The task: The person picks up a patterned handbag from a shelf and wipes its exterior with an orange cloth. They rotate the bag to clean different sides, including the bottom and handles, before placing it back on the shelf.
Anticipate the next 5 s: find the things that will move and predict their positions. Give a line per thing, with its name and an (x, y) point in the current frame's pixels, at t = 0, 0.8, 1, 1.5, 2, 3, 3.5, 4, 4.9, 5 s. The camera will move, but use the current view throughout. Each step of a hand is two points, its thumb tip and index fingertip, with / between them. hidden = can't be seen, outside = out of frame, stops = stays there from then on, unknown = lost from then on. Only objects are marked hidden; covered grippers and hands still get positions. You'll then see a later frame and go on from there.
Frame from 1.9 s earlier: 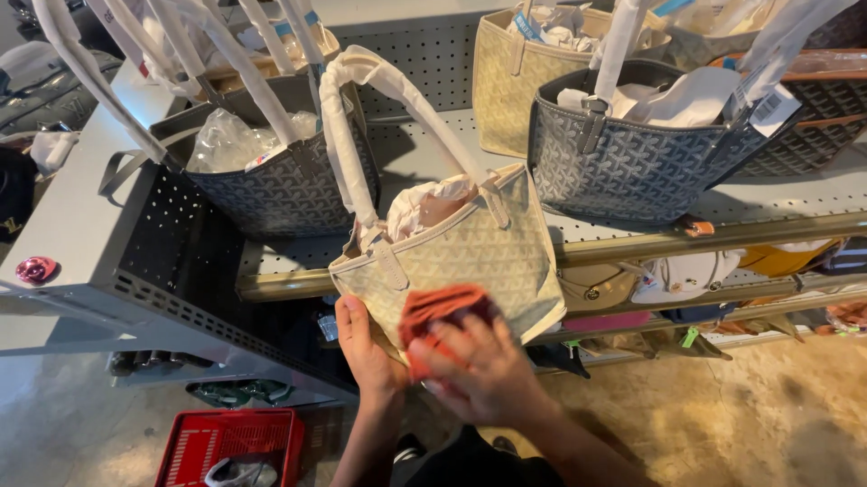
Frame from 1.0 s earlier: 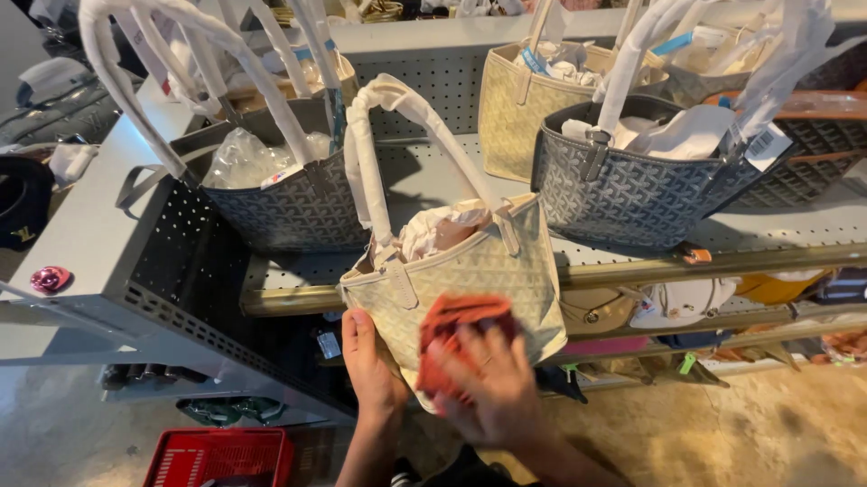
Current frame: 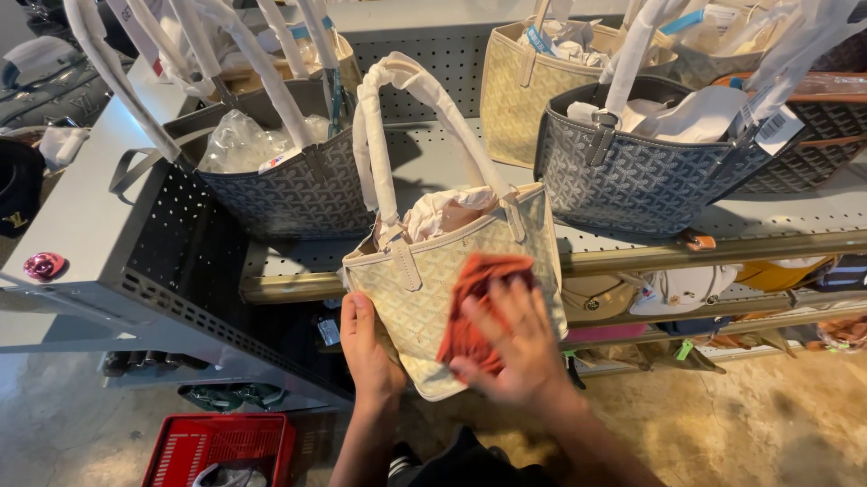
orange cloth: (484, 303) (458, 320) (470, 291) (453, 289) (506, 269) (533, 293) (485, 299) (471, 307) (500, 268) (462, 297)
right hand: (457, 370)/(472, 306) (433, 387)/(425, 349) (443, 353)/(445, 304) (425, 353)/(419, 306) (481, 314)/(496, 261) (506, 327)/(524, 286) (442, 356)/(456, 301) (427, 373)/(439, 317) (457, 329)/(480, 255) (433, 372)/(428, 317)

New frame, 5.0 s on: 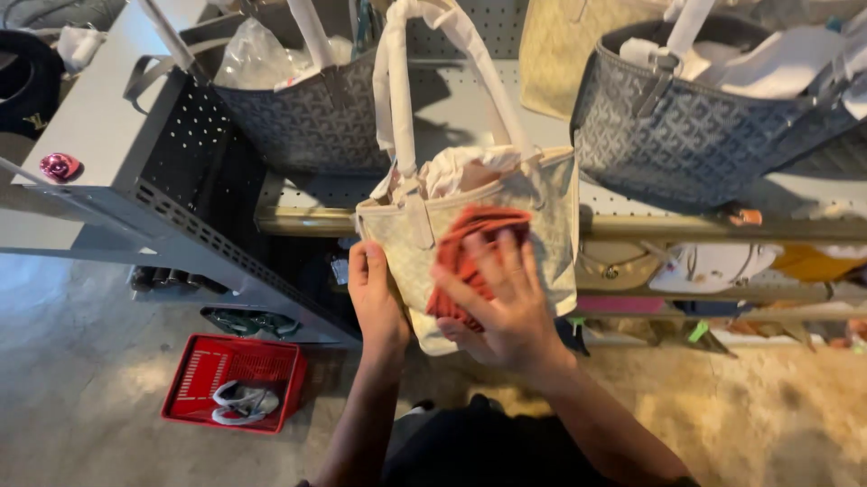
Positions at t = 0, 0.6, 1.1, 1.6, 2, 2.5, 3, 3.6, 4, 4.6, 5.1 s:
cream patterned handbag: (467, 239) (461, 251) (457, 254) (455, 254) (441, 241) (436, 238) (444, 243) (450, 235) (445, 234) (455, 240) (455, 239)
orange cloth: (474, 257) (508, 246) (533, 226) (535, 229) (528, 230) (534, 230) (536, 234) (505, 244) (525, 199) (487, 224) (475, 235)
left hand: (367, 245)/(382, 248) (366, 258)/(382, 260) (368, 266)/(380, 271) (367, 265)/(381, 273) (354, 243)/(368, 252) (347, 241)/(361, 245) (353, 244)/(369, 251) (358, 238)/(373, 245) stops
right hand: (436, 328)/(437, 273) (471, 287)/(498, 231) (508, 265)/(532, 208) (515, 267)/(535, 217) (508, 267)/(535, 215) (511, 266)/(532, 216) (521, 267)/(534, 223) (464, 289)/(503, 223) (505, 229)/(518, 176) (431, 278)/(462, 210) (426, 292)/(440, 235)

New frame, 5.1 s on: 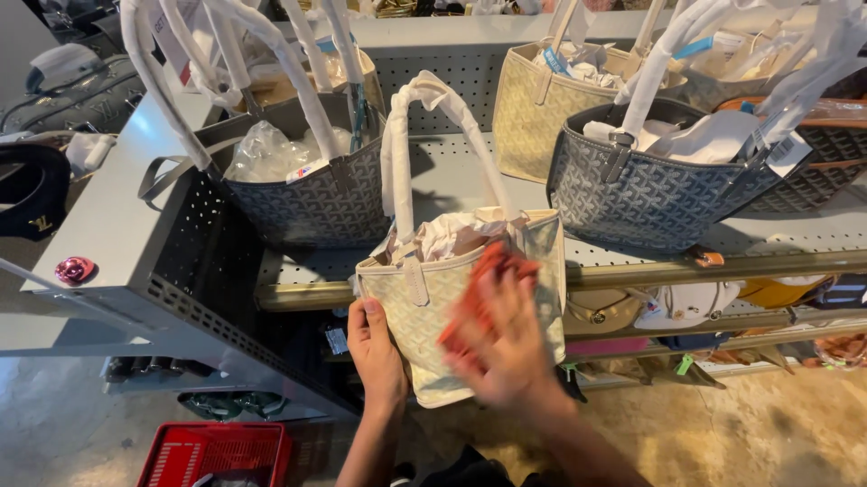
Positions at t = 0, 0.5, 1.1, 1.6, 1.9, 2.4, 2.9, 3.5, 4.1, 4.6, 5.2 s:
cream patterned handbag: (461, 299) (460, 302) (467, 295) (469, 304) (473, 304) (476, 299) (474, 302) (465, 310) (465, 314) (465, 310) (463, 316)
orange cloth: (485, 299) (486, 311) (422, 339) (430, 322) (420, 369) (424, 362) (440, 348) (526, 295) (533, 278) (504, 305) (550, 287)
left hand: (367, 304)/(385, 308) (368, 313)/(383, 314) (372, 306)/(385, 313) (373, 312)/(385, 318) (376, 307)/(388, 325) (378, 304)/(391, 320) (379, 308)/(393, 323) (374, 306)/(389, 307) (378, 306)/(394, 310) (364, 303)/(382, 300) (363, 311)/(380, 308)
right hand: (440, 357)/(453, 302) (435, 368)/(459, 318) (431, 376)/(408, 372) (423, 384)/(408, 345) (414, 434)/(402, 392) (414, 424)/(411, 391) (431, 405)/(416, 385) (514, 328)/(542, 269) (501, 327)/(523, 271) (472, 369)/(478, 318) (532, 332)/(537, 290)

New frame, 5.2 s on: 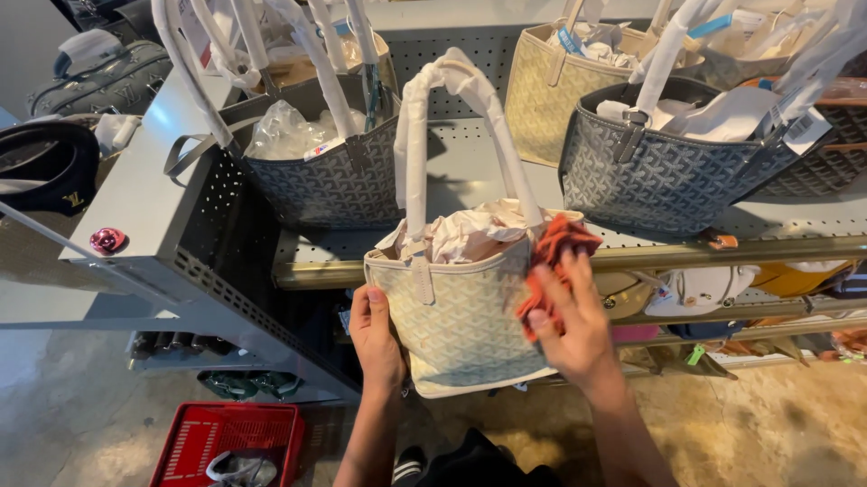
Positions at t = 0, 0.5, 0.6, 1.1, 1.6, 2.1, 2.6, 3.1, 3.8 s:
cream patterned handbag: (467, 298) (469, 307) (472, 305) (479, 280) (490, 274) (494, 287) (488, 272) (495, 278) (511, 275)
orange cloth: (554, 268) (558, 273) (528, 286) (517, 304) (538, 311) (512, 316) (457, 305) (471, 290) (606, 298)
left hand: (369, 290)/(386, 288) (373, 299)/(390, 307) (372, 298)/(388, 304) (382, 295)/(397, 290) (386, 290)/(402, 284) (385, 294)/(401, 287) (392, 300)/(410, 304) (394, 300)/(408, 304) (408, 295)/(423, 288)
right hand: (535, 312)/(541, 270) (538, 315)/(556, 260) (510, 353)/(504, 306) (483, 356)/(508, 305) (490, 354)/(532, 304) (462, 365)/(495, 314) (445, 353)/(419, 340) (441, 341)/(443, 304) (608, 318)/(642, 286)

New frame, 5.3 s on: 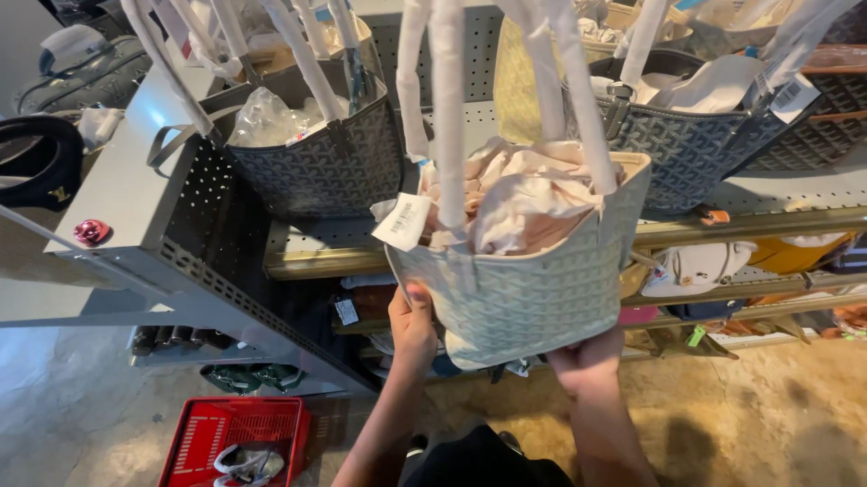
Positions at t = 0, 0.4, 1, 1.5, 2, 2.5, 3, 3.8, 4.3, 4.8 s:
cream patterned handbag: (519, 266) (535, 265) (527, 260) (513, 257) (502, 268) (493, 271) (492, 267) (479, 248) (492, 259) (497, 260)
orange cloth: hidden hidden (613, 329) (589, 337) (548, 358) (525, 371) (521, 371) (568, 330) (568, 344) (572, 348)
left hand: (412, 282)/(437, 293) (437, 288)/(458, 279) (436, 292)/(453, 287) (414, 290)/(433, 272) (393, 291)/(419, 268) (385, 300)/(405, 276) (389, 300)/(404, 276) (381, 301)/(403, 294) (388, 297)/(401, 272) (388, 300)/(405, 282)
right hand: (575, 308)/(564, 305) (609, 331)/(592, 300) (679, 315)/(611, 276) (651, 306)/(576, 267) (608, 306)/(544, 275) (559, 319)/(545, 336) (566, 322)/(513, 295) (639, 314)/(558, 261) (634, 315)/(574, 274) (645, 322)/(566, 270)

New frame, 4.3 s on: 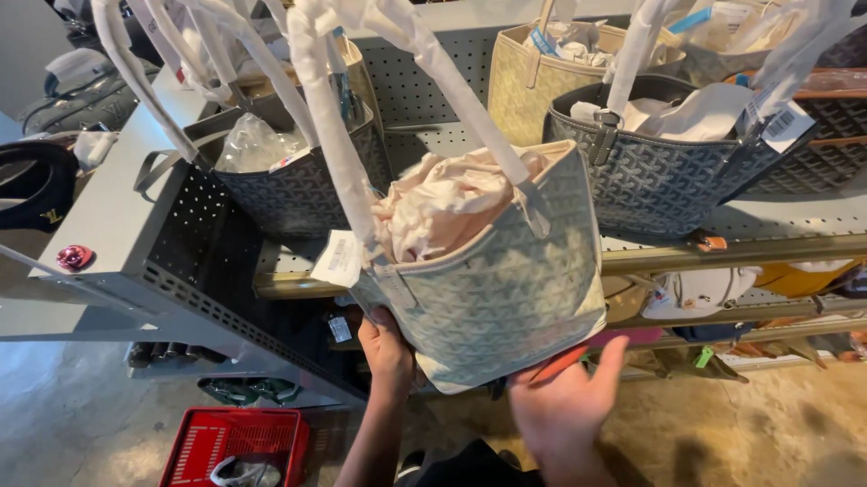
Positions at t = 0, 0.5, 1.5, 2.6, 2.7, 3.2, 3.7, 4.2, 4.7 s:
cream patterned handbag: (482, 275) (488, 275) (464, 274) (478, 266) (478, 266) (474, 265) (485, 275) (459, 272) (460, 266)
orange cloth: (555, 364) (554, 371) (543, 366) (504, 375) (543, 351) (559, 339) (551, 354) (576, 325) (555, 334)
left hand: (375, 312)/(391, 287) (376, 315)/(396, 296) (360, 322)/(382, 311) (374, 315)/(387, 296) (380, 318)/(392, 302) (370, 312)/(393, 308) (386, 321)/(404, 314) (351, 315)/(371, 295) (368, 318)/(380, 294)
right hand: (622, 336)/(562, 293) (628, 346)/(549, 291) (592, 358)/(551, 320) (582, 324)/(488, 304) (618, 302)/(534, 273) (643, 312)/(544, 272) (623, 314)/(544, 290) (653, 318)/(565, 274) (644, 323)/(543, 272)

